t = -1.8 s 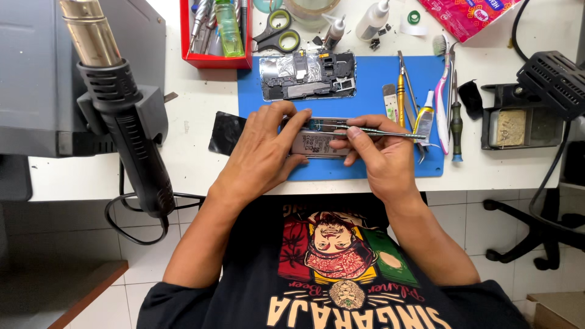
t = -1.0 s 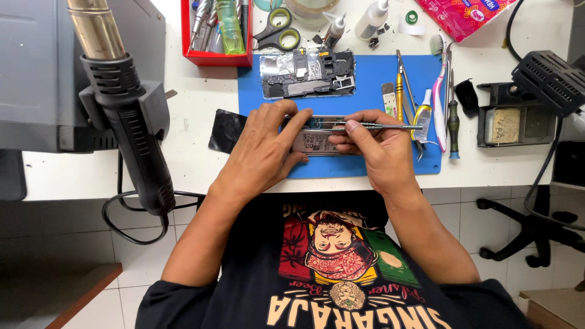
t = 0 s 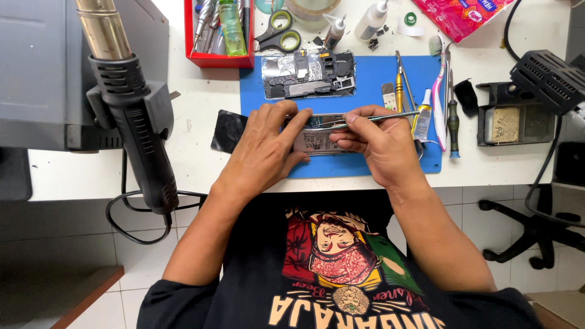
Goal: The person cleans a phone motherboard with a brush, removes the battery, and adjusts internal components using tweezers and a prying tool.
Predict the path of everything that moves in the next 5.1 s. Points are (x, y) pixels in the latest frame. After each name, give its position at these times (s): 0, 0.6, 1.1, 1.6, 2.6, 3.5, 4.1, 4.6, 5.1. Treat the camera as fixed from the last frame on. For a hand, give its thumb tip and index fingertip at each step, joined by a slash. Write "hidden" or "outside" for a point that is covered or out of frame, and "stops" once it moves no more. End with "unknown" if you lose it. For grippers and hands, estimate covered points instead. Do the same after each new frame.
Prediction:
left hand: (304, 157)/(311, 111) (305, 157)/(310, 110) (306, 158)/(309, 106) (303, 154)/(306, 108) (312, 150)/(307, 121) (311, 151)/(306, 123) (311, 150)/(305, 122) (311, 151)/(305, 122) (307, 152)/(302, 104)

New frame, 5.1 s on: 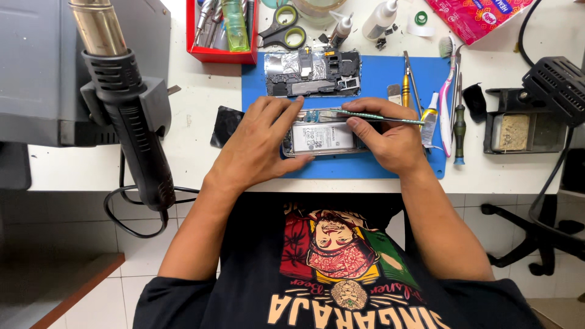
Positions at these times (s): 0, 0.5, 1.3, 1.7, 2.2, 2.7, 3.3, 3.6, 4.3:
thin green-handled metal pry tool: (375, 117) (368, 126) (337, 140) (332, 147) (337, 136) (338, 148) (336, 164) (333, 175) (325, 180)
left hand: (309, 153)/(305, 103) (300, 158)/(298, 106) (289, 154)/(287, 119) (290, 155)/(286, 105) (291, 155)/(284, 96) (291, 156)/(285, 97) (290, 153)/(283, 96) stops
right hand: (346, 119)/(348, 111) (340, 125)/(342, 116) (312, 140)/(313, 133) (309, 142)/(306, 140) (315, 137)/(312, 131) (313, 149)/(312, 145) (311, 160)/(309, 157) (315, 168)/(308, 165) (319, 182)/(303, 172)

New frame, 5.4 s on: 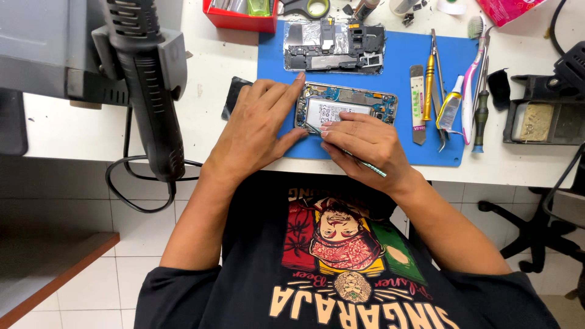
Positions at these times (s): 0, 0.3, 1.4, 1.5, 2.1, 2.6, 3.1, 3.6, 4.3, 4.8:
opened smartphone with exposed battery: (346, 108) (345, 107) (346, 109) (347, 109) (348, 111) (347, 111) (349, 110) (353, 109) (361, 106) (359, 108)
thin green-handled metal pry tool: (347, 152) (348, 153) (348, 155) (348, 156) (354, 147) (371, 136) (378, 132) (381, 131) (386, 132) (393, 120)
left hand: (302, 130)/(305, 76) (303, 129)/(305, 77) (303, 131)/(307, 78) (303, 131)/(307, 79) (303, 131)/(305, 78) (308, 130)/(299, 113) (307, 125)/(301, 112) (307, 98)/(304, 102) (327, 76)/(323, 85) (325, 100)/(322, 105)
right hand: (324, 144)/(324, 141) (323, 144)/(324, 142) (323, 145)/(324, 141) (322, 145)/(324, 142) (328, 140)/(331, 132) (345, 128)/(350, 119) (354, 126)/(359, 115) (354, 125)/(359, 114) (359, 123)/(360, 115) (368, 114)/(370, 104)

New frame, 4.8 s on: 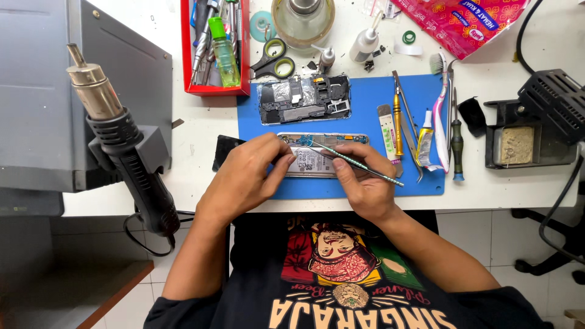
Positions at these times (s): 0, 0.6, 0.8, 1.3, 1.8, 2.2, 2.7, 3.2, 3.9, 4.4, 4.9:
thin green-handled metal pry tool: (358, 164) (370, 157) (377, 160) (370, 161) (368, 161) (368, 161) (364, 157) (357, 157) (359, 158) (360, 159) (376, 155)
thin white antenna cable: (306, 149) (310, 141) (303, 123) (304, 113) (278, 102) (277, 110) stops
left hand: (291, 155)/(289, 158) (287, 127)/(290, 133) (280, 117)/(282, 124) (281, 112)/(283, 115) (266, 108)/(268, 110) (271, 122)/(270, 113) (301, 139)/(298, 140) (276, 139)/(277, 143) (286, 100)/(289, 102) (294, 99)/(300, 85) (294, 161)/(294, 143)
right hand: (335, 160)/(336, 150) (356, 153)/(351, 140) (370, 156)/(363, 141) (359, 157)/(355, 144) (356, 157)/(353, 145) (357, 157)/(354, 143) (352, 151)/(350, 138) (344, 152)/(343, 135) (342, 153)/(343, 135) (344, 153)/(345, 136) (370, 151)/(366, 133)

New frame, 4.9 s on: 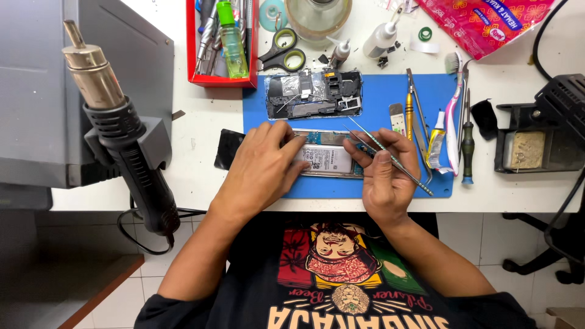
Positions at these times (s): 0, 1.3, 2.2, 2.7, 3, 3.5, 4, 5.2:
opened smartphone with exposed battery: (331, 154) (327, 155) (329, 155) (344, 156) (347, 156) (337, 153) stops
thin green-handled metal pry tool: (390, 156) (407, 176) (381, 120) (386, 119) stops
flat metal prying blade with label: (399, 125) (399, 125) (399, 125) (399, 125) (399, 125) (399, 125) (411, 144) (429, 154)
left hand: (301, 159)/(302, 140) (305, 171)/(300, 145) (318, 168)/(313, 140) (354, 170)/(352, 146) (358, 164)/(358, 142) (334, 159)/(329, 136) (319, 158)/(313, 134) (306, 177)/(305, 134)
right hand: (384, 151)/(380, 132) (379, 164)/(381, 157) (363, 147)/(382, 121) (376, 141)/(393, 135) (434, 140)/(446, 129) (396, 137)/(402, 105) (409, 134)/(418, 105) (418, 154)/(435, 148)

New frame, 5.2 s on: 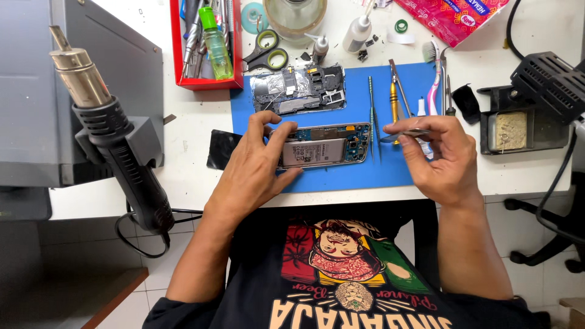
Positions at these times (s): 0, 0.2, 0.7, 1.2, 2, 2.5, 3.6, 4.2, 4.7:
opened smartphone with exposed battery: (321, 145) (323, 144) (321, 145) (319, 144) (319, 142) (321, 145) (314, 146) (312, 122) (313, 141)
flat metal prying blade with label: (409, 135) (409, 137) (373, 136) (355, 132) (385, 125) (372, 131) (352, 148) (385, 116) (396, 111)
left hand: (296, 170)/(292, 127) (296, 169)/(295, 124) (302, 171)/(289, 113) (300, 169)/(292, 117) (299, 167)/(286, 108) (300, 169)/(293, 115) (301, 169)/(292, 113) (295, 116)/(301, 105) (304, 107)/(314, 101)
right hand: (402, 138)/(416, 130) (403, 140)/(414, 124) (361, 139)/(386, 116) (345, 140)/(358, 121) (366, 134)/(369, 124) (346, 138)/(351, 132) (326, 147)/(326, 143) (360, 117)/(366, 116) (357, 112)/(367, 104)

